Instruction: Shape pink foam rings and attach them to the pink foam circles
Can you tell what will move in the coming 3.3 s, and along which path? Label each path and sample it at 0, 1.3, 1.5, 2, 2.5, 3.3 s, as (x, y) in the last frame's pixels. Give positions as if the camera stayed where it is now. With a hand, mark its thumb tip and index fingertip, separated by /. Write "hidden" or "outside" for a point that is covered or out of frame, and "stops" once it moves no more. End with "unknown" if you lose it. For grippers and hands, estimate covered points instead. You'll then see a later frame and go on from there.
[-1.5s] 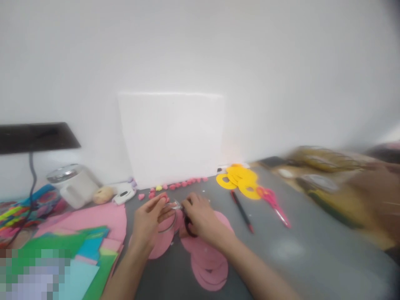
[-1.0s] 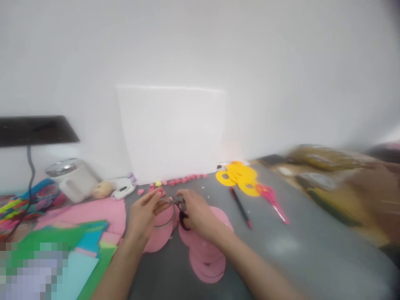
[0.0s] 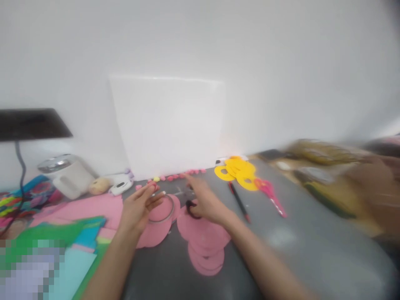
black-handled scissors: (189, 202) (208, 188) stops
small rolled pink foam flower: (152, 187) (166, 191) (165, 190) (176, 192) stops
left hand: (155, 188)/(155, 184) (170, 190)/(168, 185) (170, 189)/(168, 183) (177, 193)/(175, 186) (173, 193)/(170, 186) unknown
right hand: (194, 208)/(182, 177) (181, 201)/(177, 202) (181, 197)/(179, 201) (180, 193)/(180, 197) stops

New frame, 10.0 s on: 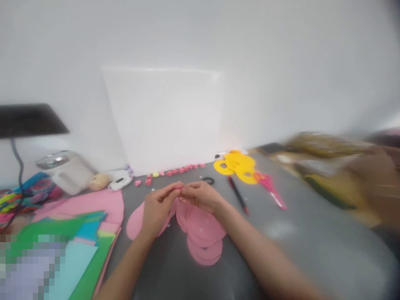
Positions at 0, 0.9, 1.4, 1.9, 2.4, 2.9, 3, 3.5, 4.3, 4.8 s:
left hand: (180, 190)/(181, 184) (178, 188)/(176, 183) (177, 189)/(175, 183) (178, 193)/(180, 188) (178, 193)/(181, 188) (178, 193)/(180, 188) (179, 193)/(179, 188) (175, 189)/(174, 183) stops

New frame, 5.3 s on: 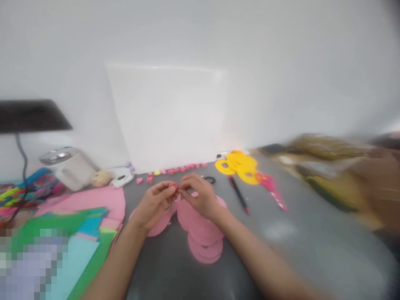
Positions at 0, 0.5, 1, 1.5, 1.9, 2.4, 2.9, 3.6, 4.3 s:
small rolled pink foam flower: (176, 188) (178, 199) (176, 192) (175, 187) (175, 186) (179, 187) (178, 185) (178, 187) (199, 168)
left hand: (175, 187)/(175, 186) (180, 206)/(179, 207) (179, 192)/(177, 193) (179, 190)/(178, 184) (178, 188)/(178, 185) (181, 190)/(180, 186) (178, 187)/(180, 184) (177, 185)/(178, 188) (167, 181)/(169, 186)
right hand: (181, 189)/(180, 191) (179, 210)/(180, 196) (177, 200)/(177, 190) (180, 191)/(177, 179) (181, 188)/(179, 186) (181, 187)/(180, 187) (180, 187)/(176, 185) (176, 195)/(177, 187) (198, 170)/(199, 168)

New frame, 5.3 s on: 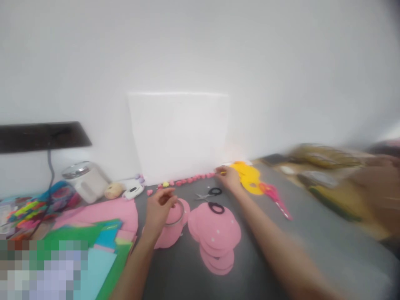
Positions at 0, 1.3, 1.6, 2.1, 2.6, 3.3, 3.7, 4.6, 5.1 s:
black-handled scissors: (212, 199) (206, 195) (206, 194) hidden hidden (226, 190) stops
pink foam spiral ring: (219, 231) (223, 231) (223, 227) (202, 195) (192, 189) (197, 210) (191, 213) (192, 217) (189, 216)
left hand: (177, 195)/(175, 190) (221, 257)/(222, 231) (220, 242)/(222, 236) (192, 198)/(196, 202) (182, 190)/(185, 192) (190, 198)/(188, 199) (186, 195)/(186, 194) (190, 198)/(189, 201) (190, 198)/(188, 201)
right hand: (217, 174)/(216, 171) (203, 198)/(203, 192) (209, 195)/(202, 193) (204, 185)/(199, 184) (207, 181)/(197, 188) (196, 196)/(195, 198) (195, 202)/(192, 201) (194, 199)/(195, 202) (196, 199)/(192, 201)

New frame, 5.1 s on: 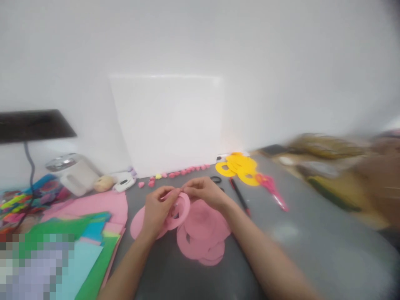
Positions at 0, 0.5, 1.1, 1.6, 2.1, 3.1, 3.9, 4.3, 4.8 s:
right hand: (184, 191)/(181, 193) (184, 193)/(180, 192) (185, 193)/(180, 192) (184, 194)/(181, 192) (184, 196)/(182, 193) (184, 192)/(183, 193) (185, 192)/(183, 185) stops

